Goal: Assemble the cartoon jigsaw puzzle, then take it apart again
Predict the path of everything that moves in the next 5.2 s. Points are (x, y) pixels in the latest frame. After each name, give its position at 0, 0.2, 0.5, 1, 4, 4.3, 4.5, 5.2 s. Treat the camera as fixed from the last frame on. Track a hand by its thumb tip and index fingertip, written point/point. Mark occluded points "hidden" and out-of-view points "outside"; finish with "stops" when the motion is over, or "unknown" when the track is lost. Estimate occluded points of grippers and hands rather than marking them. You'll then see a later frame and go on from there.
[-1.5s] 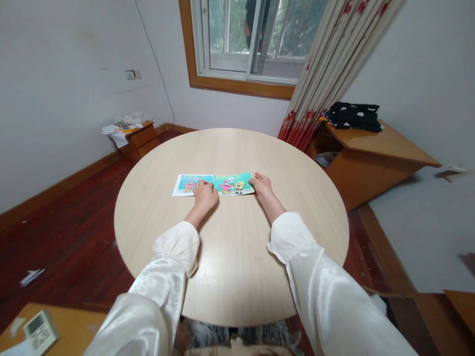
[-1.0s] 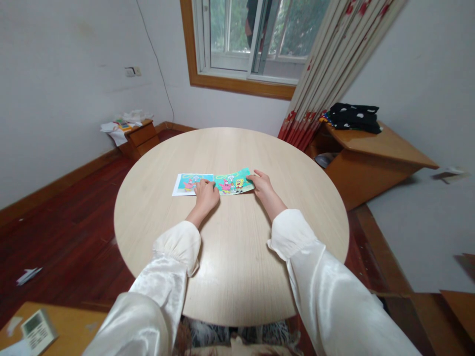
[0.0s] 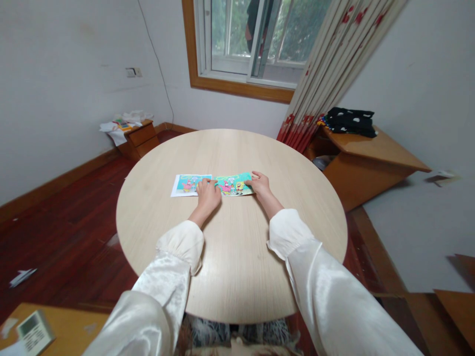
cartoon jigsaw puzzle: (235, 185) (235, 184) (237, 182) (241, 175) (238, 190) (234, 188) stops
left hand: (215, 187)/(217, 182) (215, 186)/(217, 182) (216, 185)/(220, 180) (217, 183)/(220, 178) (236, 197)/(240, 187) unknown
right hand: (242, 183)/(250, 172) (244, 182)/(252, 171) (248, 178)/(254, 165) (251, 169)/(250, 151) (226, 210)/(224, 185) (251, 187)/(251, 171) (252, 191)/(251, 175) (250, 191)/(252, 174)

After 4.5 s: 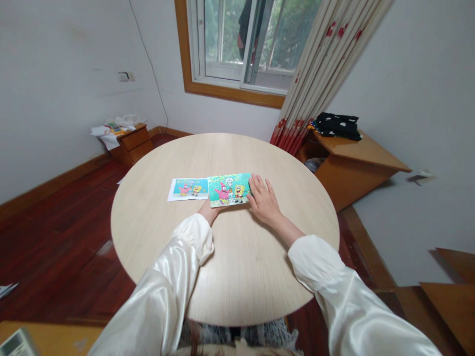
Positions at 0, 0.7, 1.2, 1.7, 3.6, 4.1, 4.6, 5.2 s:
right hand: (248, 194)/(247, 178) (247, 193)/(248, 177) (255, 187)/(256, 177) (244, 186)/(238, 186) (239, 193)/(237, 189) (236, 196)/(238, 196) (237, 195)/(238, 194) (246, 190)/(246, 189)

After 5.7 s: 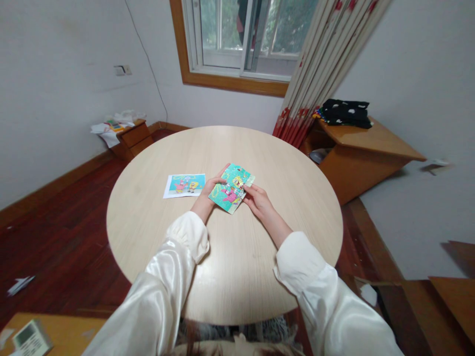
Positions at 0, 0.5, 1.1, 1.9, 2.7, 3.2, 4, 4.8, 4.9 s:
cartoon jigsaw puzzle: (232, 189) (235, 189) (238, 194) (241, 195) (240, 199) (240, 204) stops
left hand: (228, 183)/(229, 163) (232, 184)/(232, 165) (237, 183)/(233, 172) (239, 185)/(237, 178) (241, 186)/(239, 180) (239, 185)/(237, 174) (239, 186)/(237, 186) stops
right hand: (241, 185)/(242, 183) (241, 186)/(243, 183) (242, 186)/(244, 183) (252, 177)/(249, 183) (245, 184)/(247, 178) (245, 182)/(246, 181) (240, 195)/(242, 185) (243, 187)/(243, 190) (243, 188)/(242, 190)

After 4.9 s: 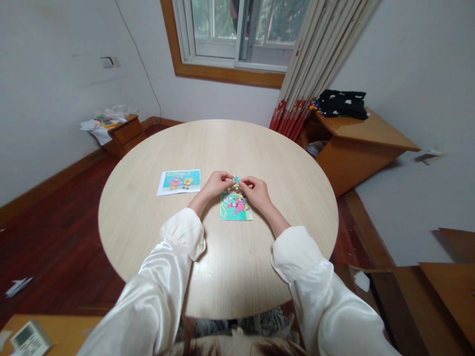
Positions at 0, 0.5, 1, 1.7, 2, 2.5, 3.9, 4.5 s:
left hand: (236, 183)/(235, 181) (236, 182)/(235, 180) (239, 181)/(233, 185) (232, 196)/(227, 189) (229, 202)/(227, 193) (227, 200)/(224, 191) (228, 178)/(229, 178) (233, 186)/(233, 179)
right hand: (239, 183)/(238, 185) (244, 180)/(239, 179) (242, 181)/(238, 179) (235, 202)/(236, 187) (234, 206)/(236, 194) (235, 204)/(238, 196) (241, 182)/(243, 175) (241, 181)/(244, 174)

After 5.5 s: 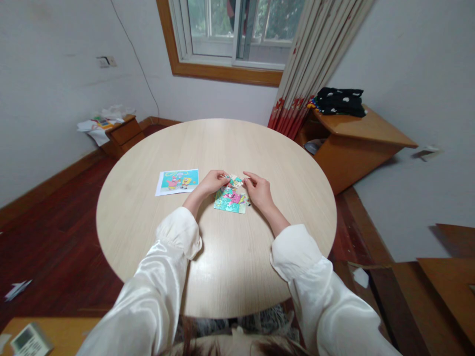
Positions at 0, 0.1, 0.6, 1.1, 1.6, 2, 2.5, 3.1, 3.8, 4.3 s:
right hand: (244, 178)/(241, 172) (244, 179)/(239, 173) (235, 183)/(234, 185) (242, 179)/(239, 182) (231, 191)/(233, 193) (234, 184)/(236, 187) (236, 181)/(239, 185) (237, 181)/(238, 180) stops

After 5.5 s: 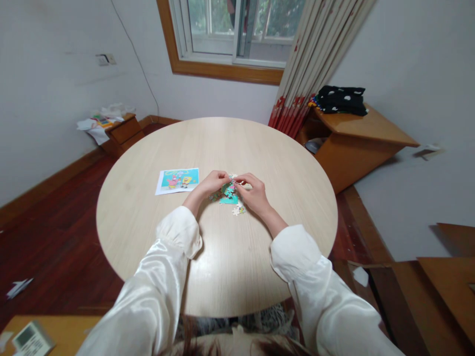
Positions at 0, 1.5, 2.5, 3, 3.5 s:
right hand: (234, 184)/(232, 183) (241, 178)/(246, 169) (237, 181)/(243, 172) (236, 181)/(239, 176) (239, 180)/(241, 177)

